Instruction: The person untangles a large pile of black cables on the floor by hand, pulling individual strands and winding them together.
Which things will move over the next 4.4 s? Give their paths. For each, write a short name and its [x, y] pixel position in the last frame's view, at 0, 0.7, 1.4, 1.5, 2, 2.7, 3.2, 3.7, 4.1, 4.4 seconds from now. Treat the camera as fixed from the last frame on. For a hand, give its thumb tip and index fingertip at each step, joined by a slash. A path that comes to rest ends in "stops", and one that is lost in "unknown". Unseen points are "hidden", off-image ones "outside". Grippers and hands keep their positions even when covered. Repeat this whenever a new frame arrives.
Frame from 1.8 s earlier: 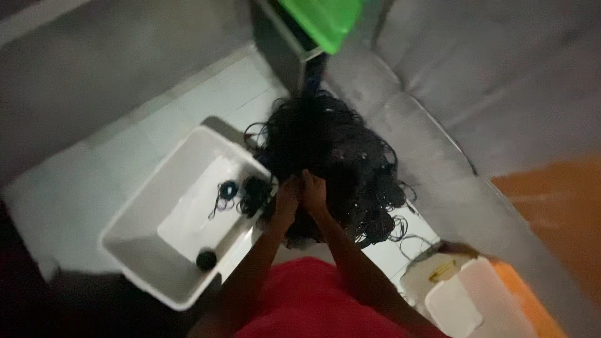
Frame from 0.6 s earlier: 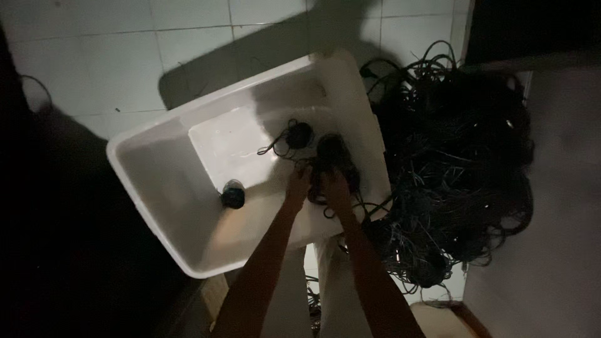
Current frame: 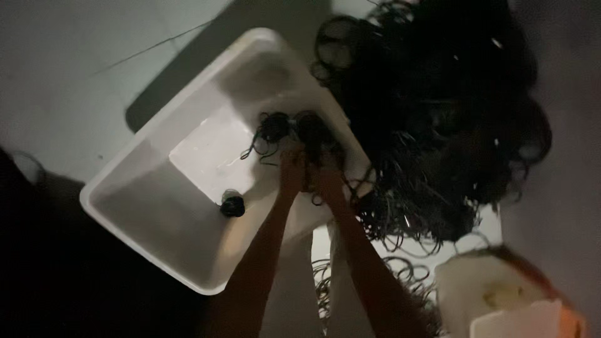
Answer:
small tangled bundle of black cable: [315, 169] [390, 222] [379, 221] [379, 227] [373, 249] [371, 221] [382, 222] [388, 230] [376, 228] [389, 232]
left hand: [305, 150]/[307, 145] [387, 193]/[386, 188] [390, 212]/[382, 212] [389, 222]/[383, 222] [366, 235]/[364, 231] [384, 199]/[386, 193] [377, 216]/[375, 209] [386, 208]/[384, 195] [373, 192]/[364, 198] [387, 221]/[382, 215]
right hand: [313, 161]/[324, 146] [403, 219]/[410, 211] [383, 208]/[378, 204] [378, 208]/[374, 205] [383, 239]/[373, 234] [368, 224]/[375, 213] [399, 208]/[399, 198] [391, 217]/[392, 207] [384, 219]/[391, 212] [397, 213]/[404, 205]

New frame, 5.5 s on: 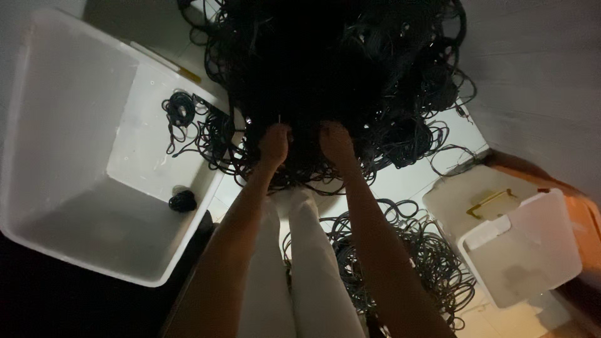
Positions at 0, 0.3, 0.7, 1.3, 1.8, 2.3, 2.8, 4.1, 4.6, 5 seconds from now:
small tangled bundle of black cable: [303, 150] [305, 149] [307, 152] [297, 155] [293, 155] [297, 154] [323, 170] [327, 220] [310, 211] [315, 199]
left hand: [287, 128]/[287, 124] [297, 122]/[297, 124] [304, 142]/[297, 138] [286, 125]/[281, 124] [270, 120]/[270, 119] [284, 103]/[281, 104] [324, 162]/[325, 166] [275, 173]/[289, 231] [217, 164]/[271, 224] [293, 137]/[303, 160]
right hand: [323, 129]/[323, 128] [318, 130]/[322, 135] [306, 134]/[303, 131] [306, 149]/[300, 145] [309, 150]/[310, 159] [313, 173]/[311, 167] [363, 192]/[345, 178] [341, 197]/[352, 169] [326, 199]/[323, 174] [342, 220]/[336, 207]

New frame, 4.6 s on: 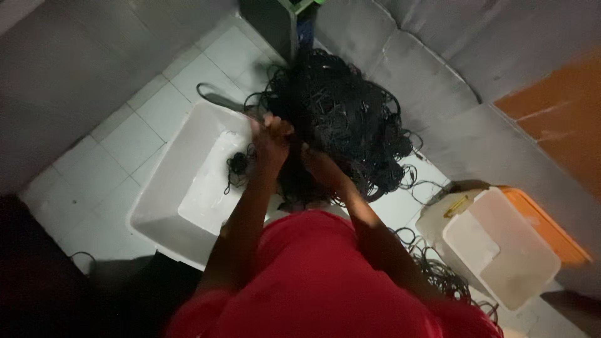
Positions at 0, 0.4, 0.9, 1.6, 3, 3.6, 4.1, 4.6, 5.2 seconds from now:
small tangled bundle of black cable: [295, 155] [298, 152] [302, 152] [298, 171] [298, 145] [304, 157] [296, 156] [309, 161] [293, 158]
left hand: [251, 115]/[269, 126] [284, 130]/[289, 137] [287, 122]/[286, 137] [300, 140]/[289, 153] [295, 136]/[295, 134] [303, 178]/[302, 176] [294, 145]/[293, 141] [310, 180]/[305, 174] [295, 141]/[287, 137]
right hand: [310, 166]/[305, 152] [307, 150]/[306, 149] [318, 138]/[317, 134] [299, 169]/[289, 165] [308, 143]/[304, 137] [306, 143]/[300, 139] [300, 165]/[296, 157] [309, 141]/[305, 135] [291, 163]/[286, 159]

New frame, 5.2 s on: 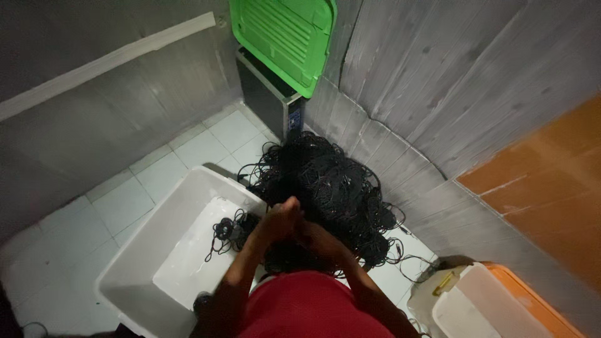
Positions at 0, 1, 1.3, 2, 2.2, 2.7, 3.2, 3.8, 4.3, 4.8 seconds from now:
small tangled bundle of black cable: [299, 230] [311, 238] [305, 242] [309, 232] [311, 232] [312, 230] [314, 230] [320, 237] [308, 238] [310, 233]
left hand: [301, 214]/[294, 211] [300, 257]/[296, 257] [298, 236]/[296, 234] [306, 227]/[306, 221] [306, 227]/[305, 224] [304, 218]/[306, 211] [302, 220]/[301, 210] [307, 218]/[306, 217] [302, 214]/[295, 209] [300, 218]/[296, 219]
right hand: [297, 235]/[293, 231] [312, 213]/[312, 207] [311, 241]/[306, 239] [307, 233]/[306, 233] [314, 227]/[312, 232] [319, 227]/[317, 234] [320, 238]/[318, 240] [326, 236]/[327, 237] [317, 249]/[320, 245] [325, 229]/[322, 228]

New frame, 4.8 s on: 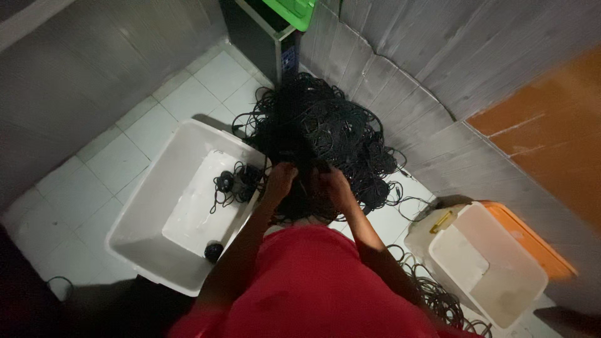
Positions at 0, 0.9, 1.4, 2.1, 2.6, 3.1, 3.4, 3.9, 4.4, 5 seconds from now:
small tangled bundle of black cable: [306, 184] [312, 189] [307, 188] [305, 192] [308, 189] [307, 191] [302, 195] [301, 202] [305, 203] [300, 196]
left hand: [295, 169]/[291, 169] [300, 189]/[303, 187] [286, 179]/[287, 182] [291, 181]/[295, 175] [291, 177]/[296, 171] [292, 179]/[296, 179] [291, 182]/[295, 184] [294, 189]/[299, 194] [293, 191]/[296, 195] [285, 184]/[292, 185]
right hand: [321, 180]/[318, 179] [321, 180]/[324, 174] [319, 187]/[325, 186] [313, 192]/[309, 185] [327, 181]/[319, 174] [317, 176]/[311, 170] [306, 183]/[307, 184] [305, 193]/[304, 194] [315, 201]/[317, 198] [313, 192]/[317, 186]

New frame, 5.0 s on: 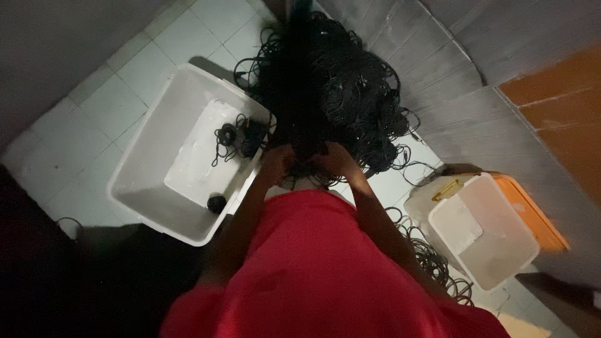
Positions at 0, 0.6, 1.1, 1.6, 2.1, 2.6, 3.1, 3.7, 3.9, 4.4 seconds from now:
left hand: [288, 149]/[295, 150] [288, 144]/[294, 142] [300, 153]/[302, 143] [302, 161]/[304, 146] [301, 149]/[298, 143] [300, 152]/[294, 138] [273, 131]/[273, 132] [299, 133]/[290, 129] [305, 132]/[295, 121] [314, 158]/[308, 154]
right hand: [318, 157]/[322, 150] [317, 150]/[312, 147] [318, 144]/[316, 148] [309, 149]/[307, 140] [305, 149]/[304, 142] [304, 150]/[299, 141] [315, 149]/[318, 142] [294, 151]/[290, 149] [303, 152]/[299, 147] [316, 130]/[314, 123]

